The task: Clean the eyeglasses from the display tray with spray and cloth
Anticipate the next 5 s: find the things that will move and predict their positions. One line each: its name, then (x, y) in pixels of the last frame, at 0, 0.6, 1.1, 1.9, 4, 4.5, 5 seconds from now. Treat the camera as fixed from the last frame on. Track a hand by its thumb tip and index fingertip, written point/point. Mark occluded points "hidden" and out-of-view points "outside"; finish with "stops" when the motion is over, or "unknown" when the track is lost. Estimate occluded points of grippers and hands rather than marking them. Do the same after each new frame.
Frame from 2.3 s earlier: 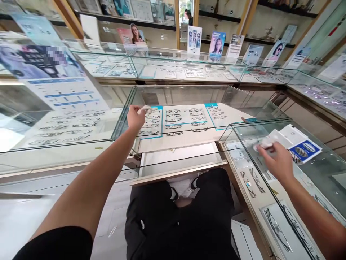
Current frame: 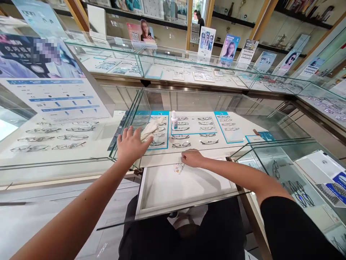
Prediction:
thin metal-frame eyeglasses: (224, 118) (224, 118) (224, 117) (224, 117) (208, 104) stops
left hand: (151, 136)/(140, 127) (149, 135)/(137, 128) (140, 144)/(137, 125) (144, 140)/(139, 124) (149, 136)/(139, 127) unknown
right hand: (183, 158)/(185, 161) (207, 113)/(208, 113) (226, 110)/(222, 115) (220, 107)/(216, 111) (213, 96)/(207, 103) (215, 93)/(207, 101) (177, 172)/(177, 173)

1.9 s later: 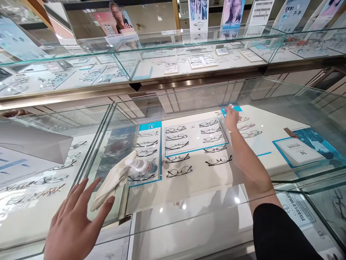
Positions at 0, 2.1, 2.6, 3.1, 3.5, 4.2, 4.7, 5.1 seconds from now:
thin metal-frame eyeglasses: (238, 118) (210, 108) (209, 113) (208, 110) stops
left hand: (110, 201)/(99, 175) (114, 195)/(105, 176) unknown
right hand: (230, 106)/(224, 110) (216, 97)/(208, 108) (218, 93)/(207, 107) outside (205, 161)/(205, 147) (239, 122)/(236, 125) (239, 120)/(236, 126) (236, 120)/(234, 123)

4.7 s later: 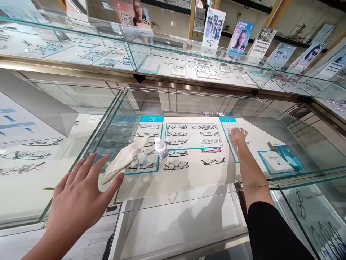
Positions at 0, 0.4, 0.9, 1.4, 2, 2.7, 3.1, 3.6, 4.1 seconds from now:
thin metal-frame eyeglasses: (236, 131) (234, 130) (209, 142) (213, 145) (223, 153) (216, 123) (215, 123) stops
left hand: (121, 174)/(109, 154) (120, 173)/(108, 156) (124, 170)/(111, 154) stops
right hand: (234, 129)/(230, 134) (232, 128)/(229, 131) (206, 145)/(209, 138) unknown

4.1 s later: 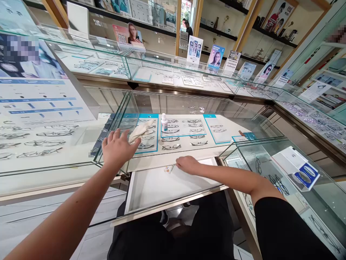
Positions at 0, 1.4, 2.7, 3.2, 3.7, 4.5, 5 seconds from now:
thin metal-frame eyeglasses: (217, 126) (216, 127) (195, 140) (199, 121) (197, 118) stops
left hand: (139, 138)/(128, 130) (138, 136)/(125, 132) (139, 138)/(128, 130) (139, 138)/(128, 131) (139, 138)/(128, 130) (140, 139)/(127, 127) (210, 161)/(213, 158)
right hand: (177, 164)/(179, 165) (216, 124)/(213, 126) (193, 142)/(189, 138) (200, 120)/(198, 118) (198, 117)/(198, 115) (228, 133)/(234, 129) (227, 133)/(234, 128)

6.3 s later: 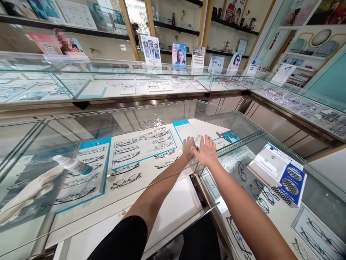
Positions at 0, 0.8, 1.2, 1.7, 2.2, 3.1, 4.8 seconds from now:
thin metal-frame eyeglasses: (191, 140) (162, 177) (152, 139) (154, 136) (156, 139) (153, 143) (166, 138)
left hand: (197, 149)/(198, 141) (175, 205)/(178, 185) (168, 153)/(163, 145) (168, 147)/(164, 139) (169, 152)/(163, 146) (162, 156)/(160, 150) (157, 114)/(155, 114)

